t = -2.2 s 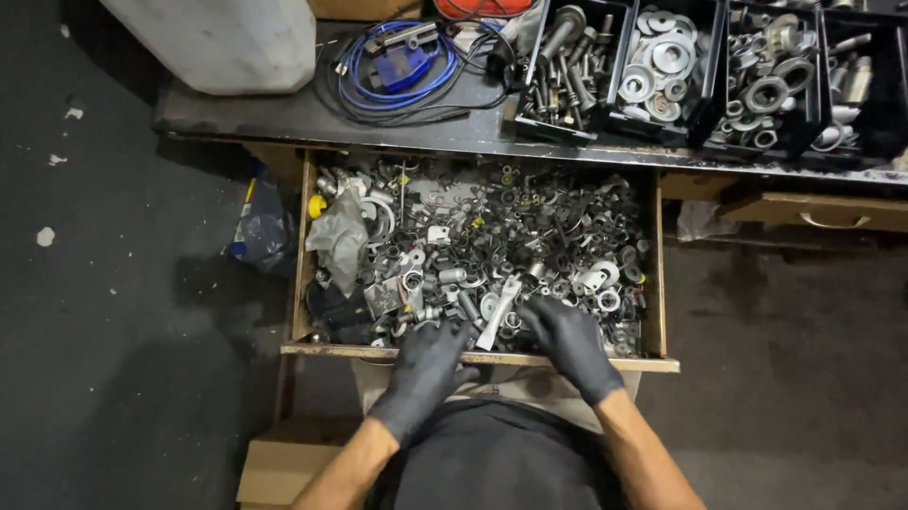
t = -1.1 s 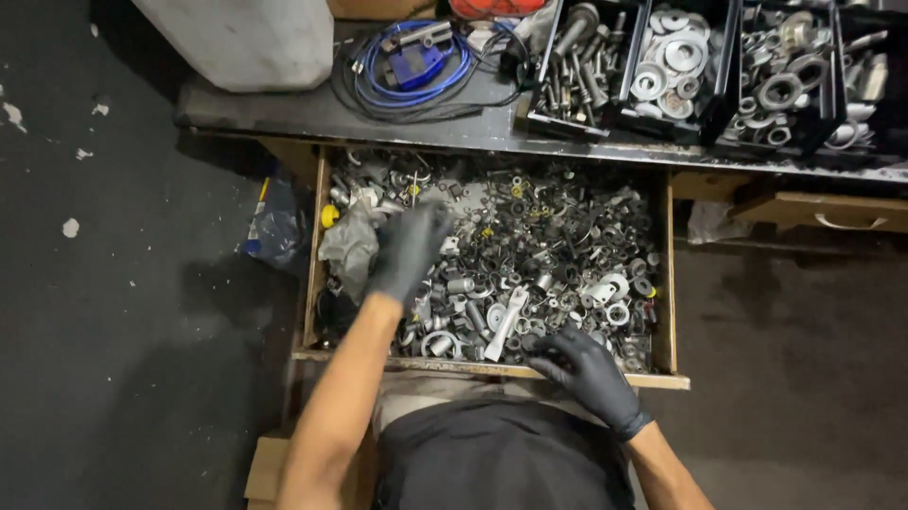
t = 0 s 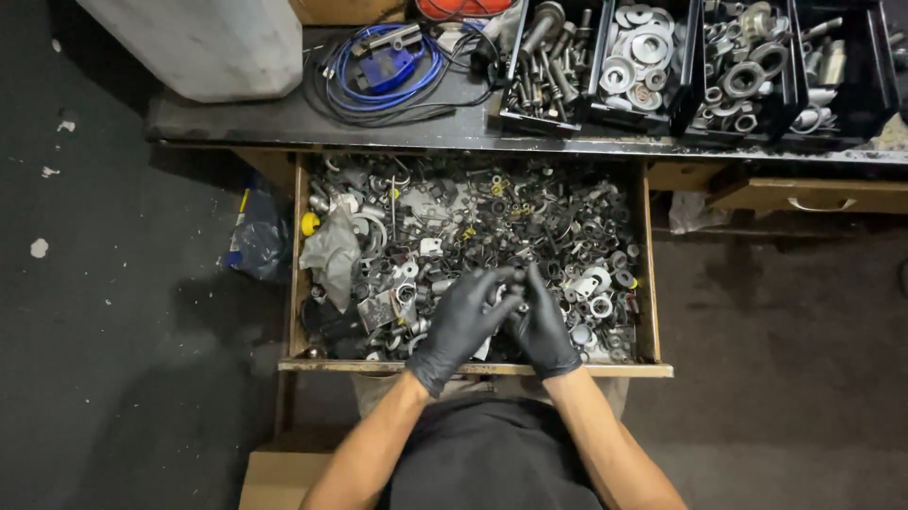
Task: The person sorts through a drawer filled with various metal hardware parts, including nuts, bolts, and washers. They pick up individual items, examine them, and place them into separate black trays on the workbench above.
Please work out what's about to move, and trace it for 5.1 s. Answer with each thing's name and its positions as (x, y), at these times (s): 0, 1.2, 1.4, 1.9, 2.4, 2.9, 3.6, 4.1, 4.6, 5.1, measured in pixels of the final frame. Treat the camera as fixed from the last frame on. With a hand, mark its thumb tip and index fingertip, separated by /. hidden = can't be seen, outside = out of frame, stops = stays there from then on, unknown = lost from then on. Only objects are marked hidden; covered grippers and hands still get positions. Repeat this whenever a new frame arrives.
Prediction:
handful of steel bolts: hidden hidden hidden hidden hidden hidden hidden (518, 244) (526, 293) (530, 296)
left hand: (517, 300)/(515, 270) (522, 310)/(520, 289) (522, 313)/(524, 293) (513, 313)/(511, 292) (512, 309)/(511, 292) (492, 272)/(494, 260) (471, 192)/(464, 192) (518, 268)/(515, 227) (419, 202)/(420, 196) (441, 197)/(431, 196)
right hand: (538, 258)/(511, 269) outside (701, 30)/(711, 12) (706, 57)/(712, 42) (719, 40)/outside (712, 107)/(704, 105) (534, 277)/(520, 268) (521, 238)/(515, 229) (524, 265)/(512, 262) (540, 270)/(516, 267)

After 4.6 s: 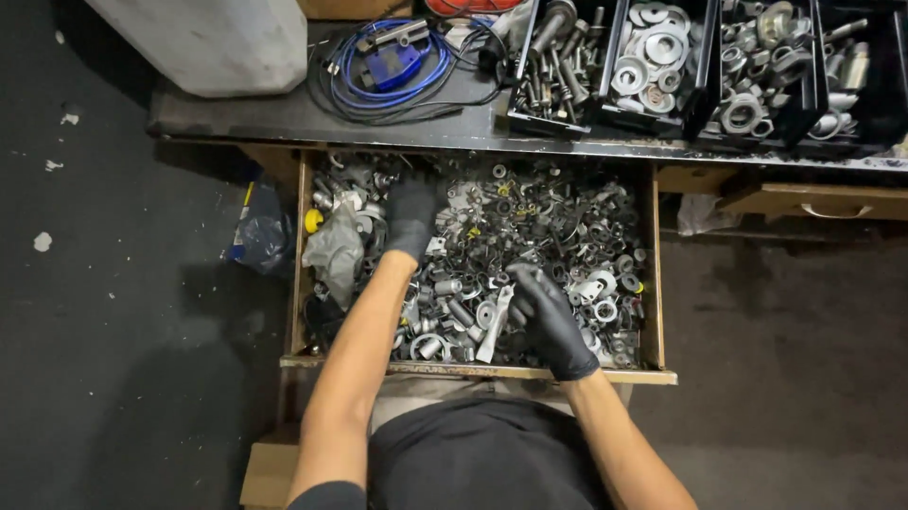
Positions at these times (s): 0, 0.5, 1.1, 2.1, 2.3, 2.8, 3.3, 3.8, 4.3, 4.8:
handful of steel bolts: (522, 300) (526, 303) (508, 296) (511, 269) (508, 268) (506, 272) (507, 271) (506, 275) (501, 268) (499, 279)
left hand: (418, 202)/(418, 196) (439, 199)/(429, 197) (420, 201)/(422, 197) (446, 205)/(415, 185) (471, 194)/(431, 172) (501, 274)/(490, 240) (416, 186)/(418, 190) (414, 169)/(411, 177) (494, 286)/(499, 268) (423, 201)/(426, 205)
right hand: (521, 272)/(509, 268) (537, 277)/(513, 272) (516, 262)/(489, 265) (530, 256)/(500, 263) (524, 256)/(498, 268) (521, 258)/(495, 272) (525, 261)/(500, 271) (516, 266)/(500, 259) (517, 246)/(485, 240) (517, 254)/(491, 255)

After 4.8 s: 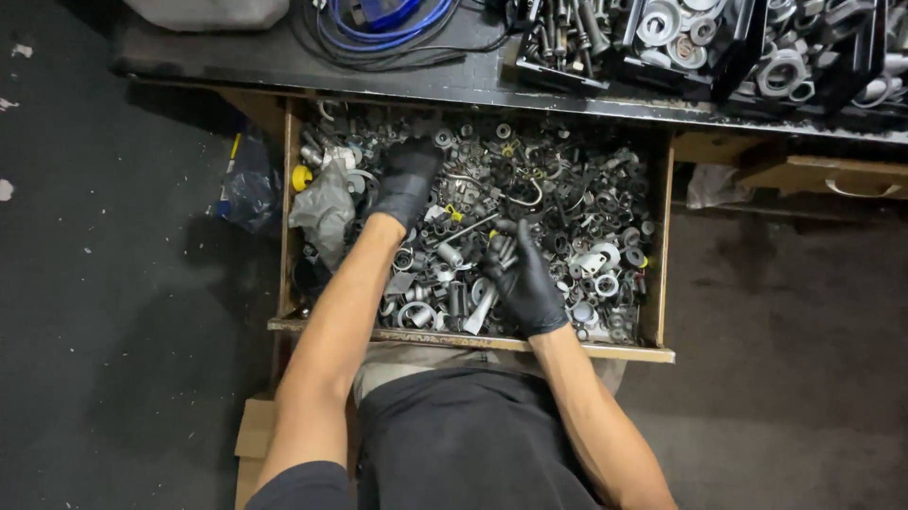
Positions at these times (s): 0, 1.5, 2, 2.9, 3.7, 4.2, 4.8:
handful of steel bolts: (505, 249) (504, 263) (503, 264) (503, 257) (510, 258) (541, 293) (531, 276)
thick steel pin: hidden hidden hidden hidden (484, 217) (515, 289) hidden
left hand: (428, 163)/(431, 168) (446, 145)/(449, 146) (445, 155)/(443, 149) (451, 148)/(450, 140) (479, 235)/(481, 237) (507, 313)/(507, 304) (473, 188)/(469, 176)
right hand: (527, 224)/(498, 224) (521, 230)/(496, 242) (523, 231)/(497, 243) (519, 232)/(496, 248) (527, 239)/(501, 242) (521, 282)/(505, 280) (520, 267)/(508, 260)

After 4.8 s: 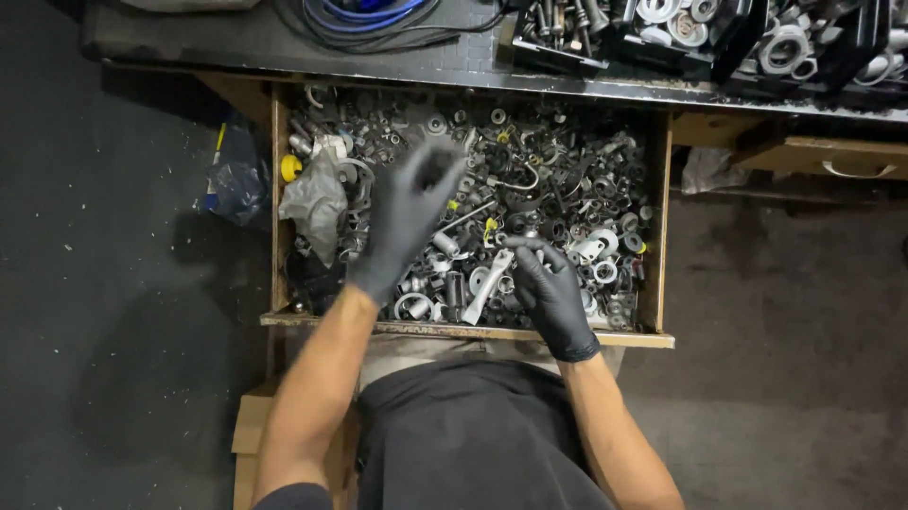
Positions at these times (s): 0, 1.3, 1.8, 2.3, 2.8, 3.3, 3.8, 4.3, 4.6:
handful of steel bolts: (529, 259) (543, 257) (548, 261) (546, 262) (537, 268) (538, 264) stops
thin steel pin: hidden hidden hidden (515, 248) (507, 232) (504, 239) (479, 45) stops
left hand: (468, 169)/(464, 156) (435, 156)/(452, 153) (465, 168)/(464, 160) (518, 259)/(529, 216) (509, 246)/(514, 214) (501, 248)/(513, 209) (475, 64)/(460, 1) (432, 149)/(437, 151) (439, 168)/(445, 157)
right hand: (518, 250)/(505, 244) (527, 245)/(517, 244) (538, 247)/(523, 249) (533, 253)/(518, 249) (526, 261)/(514, 258) (534, 256)/(513, 255) (525, 259)/(509, 259) (520, 255)/(500, 251) (520, 253)/(502, 248)

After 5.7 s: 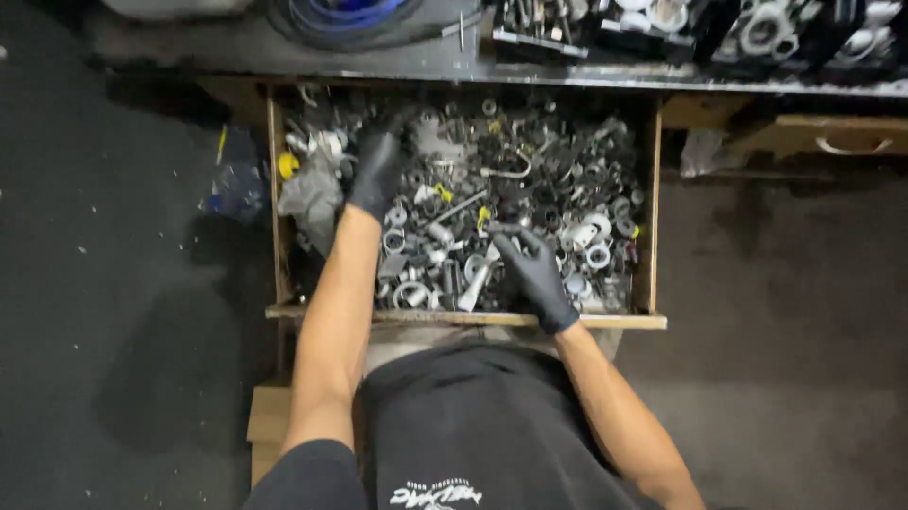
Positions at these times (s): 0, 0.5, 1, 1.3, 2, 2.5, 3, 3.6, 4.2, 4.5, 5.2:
crumpled gray plastic bag: (309, 198) (309, 198) (309, 198) (309, 198) (309, 198) (309, 198) (309, 198) (302, 223) (278, 242) stops
handful of steel bolts: (514, 244) (509, 247) (511, 246) (512, 254) (571, 222) (586, 49) hidden hidden hidden hidden hidden
left hand: (409, 117)/(411, 116) (442, 148)/(439, 133) (575, 138)/(568, 141) outside (586, 3)/outside (336, 249)/(358, 238) (378, 177)/(381, 174) (379, 193)/(373, 188) (359, 163)/(361, 163) (366, 144)/(369, 147) (378, 145)/(384, 144)
right hand: (490, 236)/(488, 225) (488, 238)/(481, 231) (489, 236)/(484, 226) (488, 245)/(484, 235) (594, 189)/(558, 190) (573, 27)/(561, 27) outside (394, 146)/(393, 137) (412, 142)/(415, 137) (423, 140)/(435, 126) (464, 198)/(470, 189)

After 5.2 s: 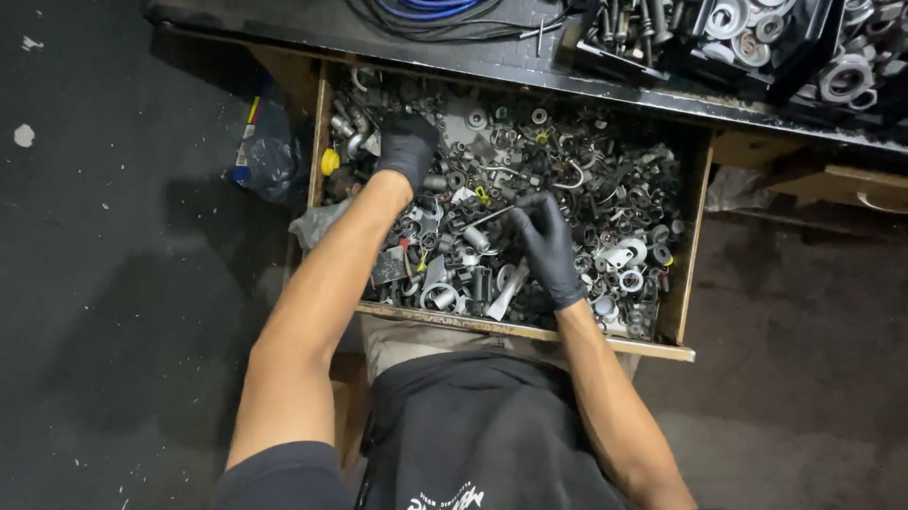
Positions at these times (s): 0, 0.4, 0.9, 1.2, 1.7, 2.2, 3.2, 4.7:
few dark bolts: (529, 201) (523, 196) (506, 196) (510, 198) (495, 202) (524, 213) (631, 271) (540, 237)
left hand: (417, 142)/(422, 141) (450, 132)/(444, 133) (421, 143)/(413, 128) (442, 160)/(439, 156) (457, 170)/(450, 167) (442, 126)/(445, 125) outside (440, 113)/(429, 114)
right hand: (509, 209)/(515, 200) (513, 209)/(511, 196) (519, 185)/(499, 173) (523, 191)/(504, 180) (515, 172)/(484, 166) (529, 197)/(515, 190) (644, 247)/(640, 238) (553, 223)/(532, 234)

